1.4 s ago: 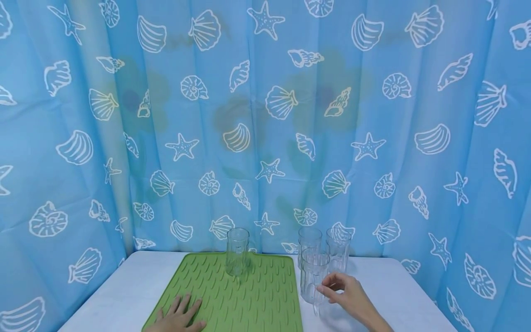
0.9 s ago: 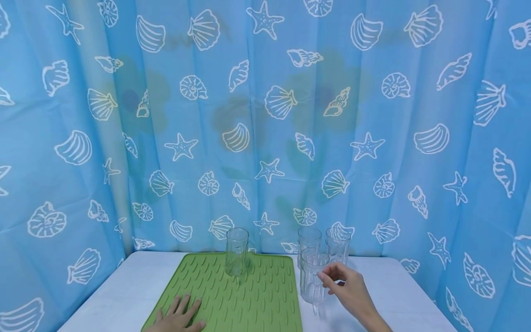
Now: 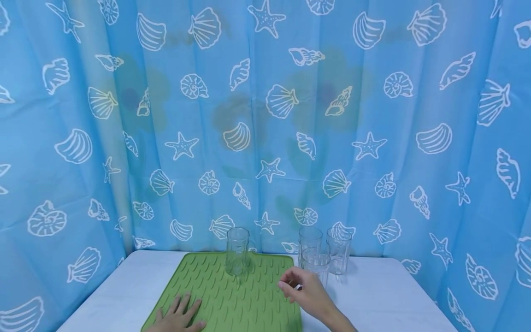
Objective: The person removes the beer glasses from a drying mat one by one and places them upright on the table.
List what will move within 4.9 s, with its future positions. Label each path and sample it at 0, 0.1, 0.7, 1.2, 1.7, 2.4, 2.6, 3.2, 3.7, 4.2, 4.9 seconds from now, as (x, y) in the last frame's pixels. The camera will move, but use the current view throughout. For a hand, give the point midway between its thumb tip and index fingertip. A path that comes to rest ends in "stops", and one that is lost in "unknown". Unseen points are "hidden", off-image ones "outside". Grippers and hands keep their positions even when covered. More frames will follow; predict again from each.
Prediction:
clear glass beer mug: (237, 251) (237, 251) (237, 251) (237, 251) (237, 251) (237, 251) (238, 251) (236, 255) (237, 253) (249, 257) (260, 257)
right hand: (283, 277) (279, 276) (263, 271) (255, 265) (250, 257) (243, 258) (244, 259) (242, 265) (244, 262) (258, 267) (271, 272)

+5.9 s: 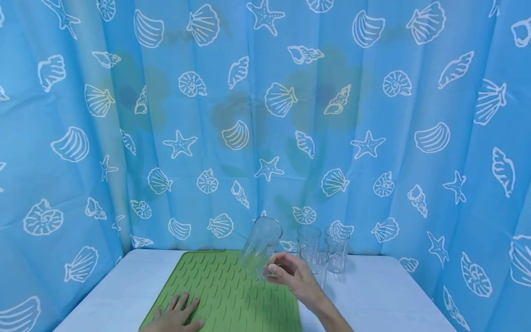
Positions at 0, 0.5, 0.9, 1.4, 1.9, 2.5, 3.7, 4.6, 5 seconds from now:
clear glass beer mug: (261, 246) (267, 239) (271, 237) (276, 235) (274, 236) (273, 236) (269, 235) (270, 240) (270, 244)
left hand: (209, 304) (212, 304) (216, 306) (238, 271) (250, 233) (256, 229) (252, 226) (253, 226) (256, 228)
right hand: (274, 262) (281, 254) (288, 248) (293, 245) (293, 246) (293, 245) (295, 242) (278, 241) (274, 253)

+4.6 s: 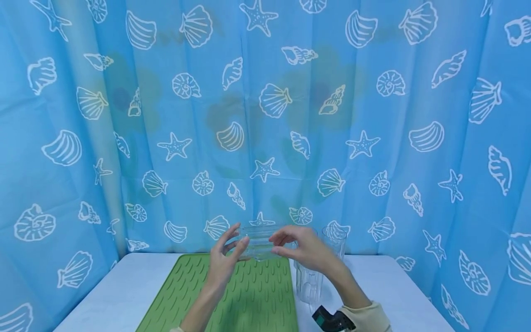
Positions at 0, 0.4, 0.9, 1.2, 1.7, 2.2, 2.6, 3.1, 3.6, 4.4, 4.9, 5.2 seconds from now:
clear glass beer mug: (265, 242) (266, 246) (267, 248) (267, 248) (269, 248) (269, 247) (276, 244) (289, 239) (304, 237) (331, 234) (343, 241) (344, 250)
left hand: (249, 228) (252, 230) (254, 231) (254, 232) (255, 232) (254, 233) (246, 241) (234, 268) (215, 292) (207, 302) stops
right hand: (274, 243) (269, 255) (269, 260) (270, 261) (272, 262) (281, 260) (292, 257) (308, 252) (322, 249) (345, 245) (355, 250) (356, 255)

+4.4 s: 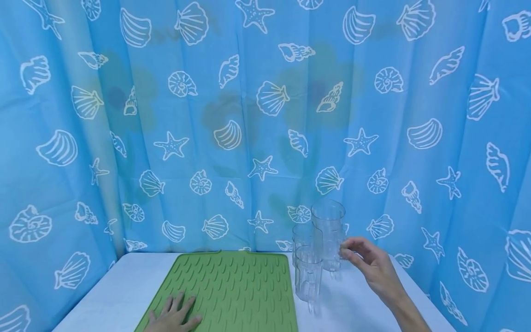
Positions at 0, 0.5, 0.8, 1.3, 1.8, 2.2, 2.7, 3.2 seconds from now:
clear glass beer mug: (329, 232) (341, 239) (342, 249) (339, 262) (342, 271) (337, 277) stops
right hand: (344, 243) (354, 248) (355, 254) (351, 266) (351, 277) (349, 281) stops

